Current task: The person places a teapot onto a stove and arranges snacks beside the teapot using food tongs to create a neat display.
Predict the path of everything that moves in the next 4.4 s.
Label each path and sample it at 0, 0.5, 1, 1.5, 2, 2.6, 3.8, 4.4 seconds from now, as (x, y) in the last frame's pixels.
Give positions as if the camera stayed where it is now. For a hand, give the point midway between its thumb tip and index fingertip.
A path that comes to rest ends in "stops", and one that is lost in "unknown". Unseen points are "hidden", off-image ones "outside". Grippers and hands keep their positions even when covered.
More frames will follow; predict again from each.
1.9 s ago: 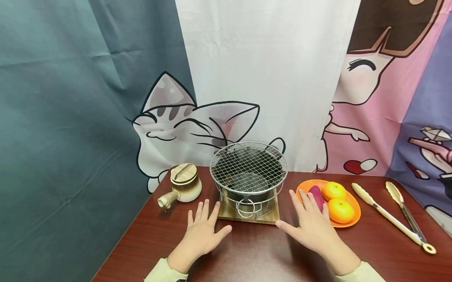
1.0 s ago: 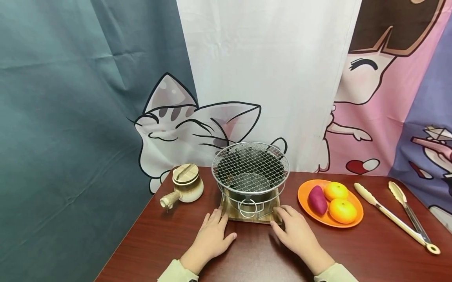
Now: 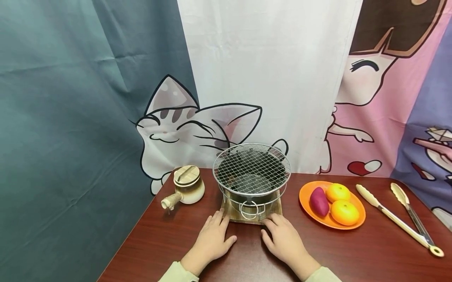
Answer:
ceramic teapot with side handle: (189, 186) (189, 186) (189, 186) (189, 186) (189, 185) (189, 185) (191, 175) (189, 165)
left hand: (231, 228) (206, 207) (177, 191) (171, 191) (174, 193) (177, 197) (178, 185) (174, 175)

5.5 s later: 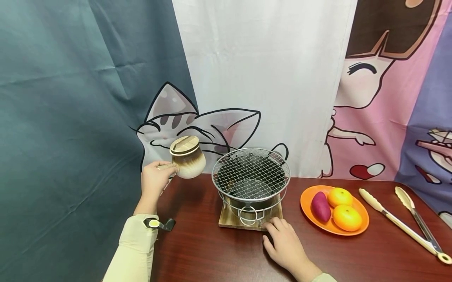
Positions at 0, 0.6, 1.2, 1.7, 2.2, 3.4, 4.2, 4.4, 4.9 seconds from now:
ceramic teapot with side handle: (188, 158) (190, 153) (200, 147) (211, 142) (223, 141) (236, 144) stops
left hand: (172, 167) (175, 161) (184, 155) (195, 150) (207, 148) (221, 150) (221, 151) (221, 150) (215, 147)

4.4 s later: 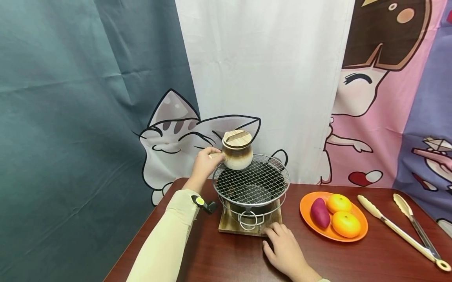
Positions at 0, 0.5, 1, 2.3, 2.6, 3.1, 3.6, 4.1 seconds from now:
left hand: (222, 155) (216, 151) (207, 166) (219, 213) (228, 220) (240, 229) (242, 236) (242, 238)

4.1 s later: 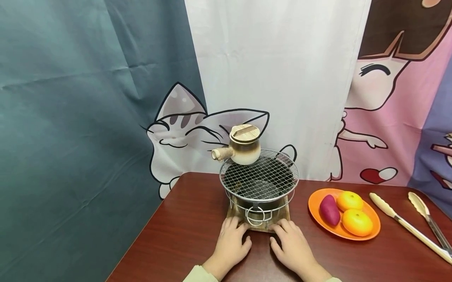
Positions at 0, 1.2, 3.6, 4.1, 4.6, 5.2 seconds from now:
right hand: (271, 236) (319, 206) unknown

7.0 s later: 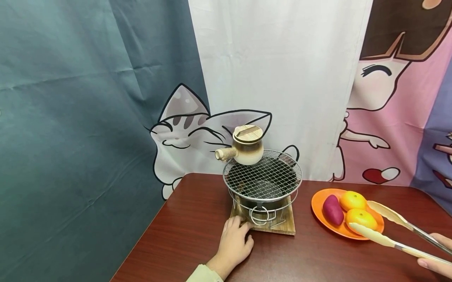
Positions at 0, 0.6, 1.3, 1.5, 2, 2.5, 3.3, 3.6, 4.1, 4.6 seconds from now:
metal tongs with cream tips: (412, 240) (407, 245) (408, 244) (411, 242) (404, 227) (394, 218) (373, 194) (367, 185) (354, 173) (341, 166)
mandarin orange: (361, 221) (360, 222) (361, 220) (363, 218) (357, 205) (349, 197) (331, 178) (327, 171) (316, 160) (305, 154)
left hand: (250, 234) (251, 233) (251, 234) (251, 234) (252, 234) (257, 240) stops
right hand: (422, 254) (418, 259) (420, 261) (422, 257) (416, 242) (402, 226) (390, 197) (382, 189) (363, 176) (349, 168)

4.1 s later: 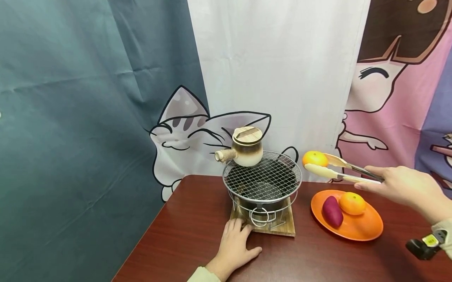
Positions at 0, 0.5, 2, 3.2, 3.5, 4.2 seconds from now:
metal tongs with cream tips: (353, 174) (340, 167) (309, 166) (351, 173) (372, 184) (389, 210)
mandarin orange: (315, 161) (305, 155) (277, 156) stops
right hand: (362, 177) (348, 168) (314, 168) (362, 178) (386, 189) (399, 217)

